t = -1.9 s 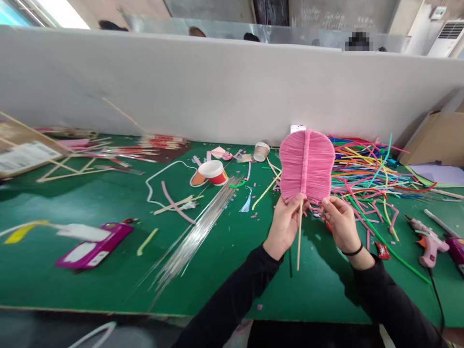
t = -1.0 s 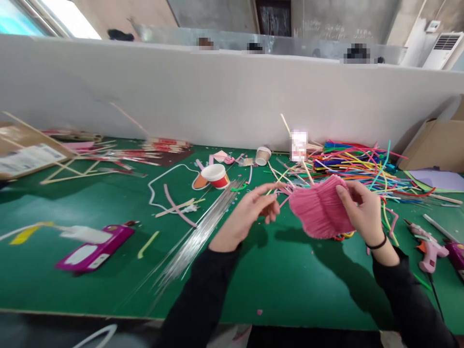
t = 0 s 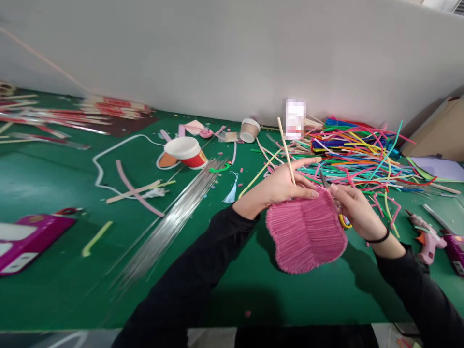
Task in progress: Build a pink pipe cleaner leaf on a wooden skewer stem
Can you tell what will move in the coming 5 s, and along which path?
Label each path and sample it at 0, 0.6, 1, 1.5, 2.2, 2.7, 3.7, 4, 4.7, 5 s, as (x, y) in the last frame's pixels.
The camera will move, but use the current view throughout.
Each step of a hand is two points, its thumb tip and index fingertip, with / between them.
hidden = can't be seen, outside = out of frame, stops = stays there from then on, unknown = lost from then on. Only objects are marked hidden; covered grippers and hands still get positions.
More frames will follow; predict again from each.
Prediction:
pink pipe cleaner leaf on wooden skewer: (306, 230) (306, 232) (306, 234) (306, 236) (307, 240) (309, 239) (310, 246) (308, 244) (310, 248) (308, 251)
left hand: (321, 197)/(321, 160) (321, 197)/(321, 163) (319, 196)/(320, 171) (320, 196)/(321, 172) (323, 202)/(324, 182) (320, 202)/(323, 182) (323, 207)/(327, 189) (324, 208)/(327, 186) (327, 209)/(326, 179) (327, 208)/(329, 181)
right hand: (327, 187)/(323, 197) (319, 186)/(320, 192) (318, 187)/(321, 193) (315, 189)/(320, 196) (323, 189)/(326, 200) (323, 193)/(330, 202) (331, 197)/(329, 202) (327, 191)/(329, 200) (326, 205)/(327, 206) (326, 205)/(325, 206)

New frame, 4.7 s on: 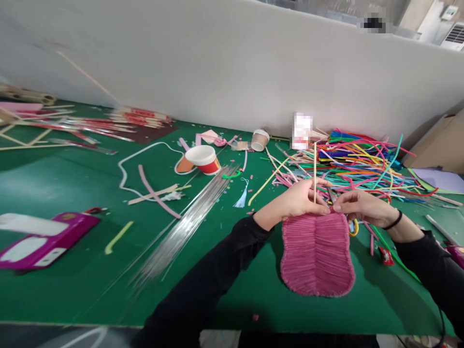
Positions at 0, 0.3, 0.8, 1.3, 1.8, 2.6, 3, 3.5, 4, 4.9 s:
pink pipe cleaner leaf on wooden skewer: (317, 252) (316, 255) (312, 275) (313, 274) (314, 275) (312, 279) (318, 260) (315, 231) (318, 243) (314, 238)
left hand: (333, 215)/(332, 187) (334, 214)/(334, 189) (335, 231)/(339, 199) (337, 232)/(341, 201) (336, 231)/(341, 201) (336, 231)/(339, 198) (329, 221)/(325, 196) (322, 198)/(316, 178) (337, 217)/(337, 192) (334, 206)/(330, 183)
right hand: (332, 212)/(332, 212) (333, 211)/(331, 213) (337, 228)/(332, 226) (342, 230)/(336, 231) (341, 229)/(339, 233) (335, 236)/(337, 237) (346, 214)/(345, 225) (348, 212)/(346, 221) (337, 208)/(337, 214) (360, 159)/(349, 160)

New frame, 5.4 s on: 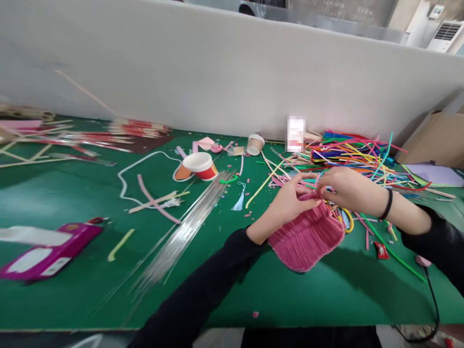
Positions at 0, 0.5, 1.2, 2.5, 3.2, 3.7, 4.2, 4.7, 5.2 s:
pink pipe cleaner leaf on wooden skewer: (307, 235) (304, 231) (306, 226) (316, 218) stops
left hand: (322, 201)/(318, 178) (320, 196)/(315, 177) (315, 194)/(314, 173) (314, 197)/(310, 173) (311, 196)/(307, 169) (311, 184)/(308, 170) (315, 195)/(310, 177) (316, 200)/(314, 180) (310, 197)/(310, 171)
right hand: (321, 193)/(318, 196) (319, 192)/(317, 196) (339, 206)/(339, 190) (327, 205)/(323, 199) (317, 201)/(320, 208) (317, 203)/(311, 197) (314, 198)/(312, 200) (312, 199)/(313, 205) (316, 198)/(316, 194)

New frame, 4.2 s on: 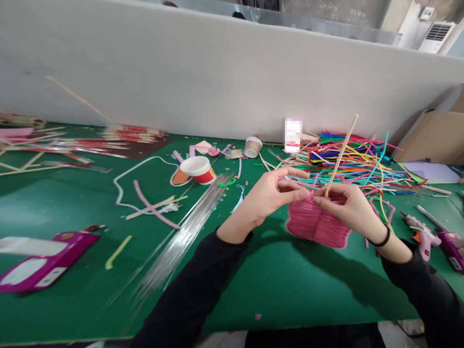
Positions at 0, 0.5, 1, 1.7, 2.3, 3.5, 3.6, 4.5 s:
pink pipe cleaner leaf on wooden skewer: (318, 218) (318, 219) (317, 219) (322, 164) (310, 155) (305, 165) (305, 163) (270, 167)
left hand: (314, 195)/(308, 178) (315, 200)/(312, 181) (309, 198)/(308, 172) (288, 154)/(305, 164) (301, 165)/(301, 154) (308, 174)/(301, 160) (306, 173)/(300, 160) (270, 171)/(268, 166)
right hand: (313, 198)/(311, 201) (311, 200)/(312, 205) (315, 198)/(315, 194) (334, 193)/(319, 196) (322, 207)/(316, 207) (336, 201)/(333, 212) (336, 201)/(333, 211) (349, 187)/(343, 191)

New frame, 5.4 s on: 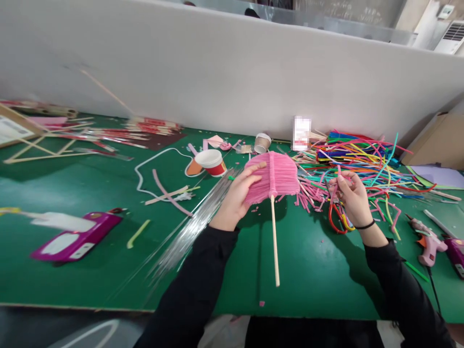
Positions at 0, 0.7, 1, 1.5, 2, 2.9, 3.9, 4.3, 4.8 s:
pink pipe cleaner leaf on wooden skewer: (272, 176) (301, 195) (302, 196) (302, 196) (301, 195) (276, 171) (320, 200) (321, 190) (322, 192)
short pink pipe cleaner piece: (339, 174) (312, 225) (312, 227) (312, 227) (313, 211) (316, 180) (333, 178) (327, 172) (329, 177)
left hand: (263, 177)/(266, 165) (295, 190)/(303, 187) (297, 192)/(305, 189) (297, 193)/(304, 188) (299, 194)/(303, 186) (287, 190)/(263, 166) (325, 181)/(317, 171) (327, 169)/(317, 143) (329, 177)/(320, 146)
right hand: (339, 177)/(340, 178) (316, 218)/(309, 221) (316, 217)/(309, 222) (314, 216)/(309, 221) (310, 219)/(305, 224) (320, 214)/(326, 206) (341, 166)/(347, 139) (330, 172)/(330, 166) (328, 174)/(327, 170)

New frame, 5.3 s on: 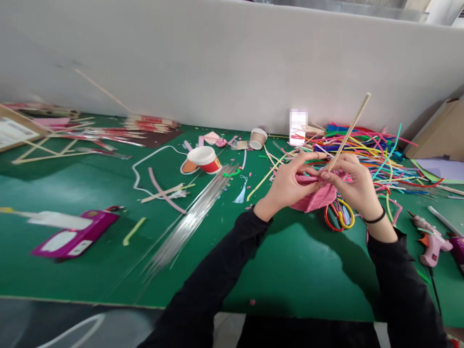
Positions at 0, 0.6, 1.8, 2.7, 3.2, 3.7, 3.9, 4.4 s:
pink pipe cleaner leaf on wooden skewer: (315, 191) (311, 190) (312, 193) (312, 193) (317, 194) (320, 195) (321, 198) (306, 218)
left hand: (330, 185)/(325, 158) (322, 180)/(321, 155) (325, 182)/(326, 161) (322, 182)/(327, 163) (324, 187)/(328, 162) (329, 190)/(332, 164) (322, 197)/(341, 174) (297, 255)/(315, 243)
right hand: (320, 172)/(321, 177) (337, 192)/(319, 191) (330, 191)/(317, 186) (325, 181)/(326, 186) (337, 174)/(342, 168) (341, 173)/(336, 179) (338, 182)/(335, 190) (314, 236)/(320, 247)

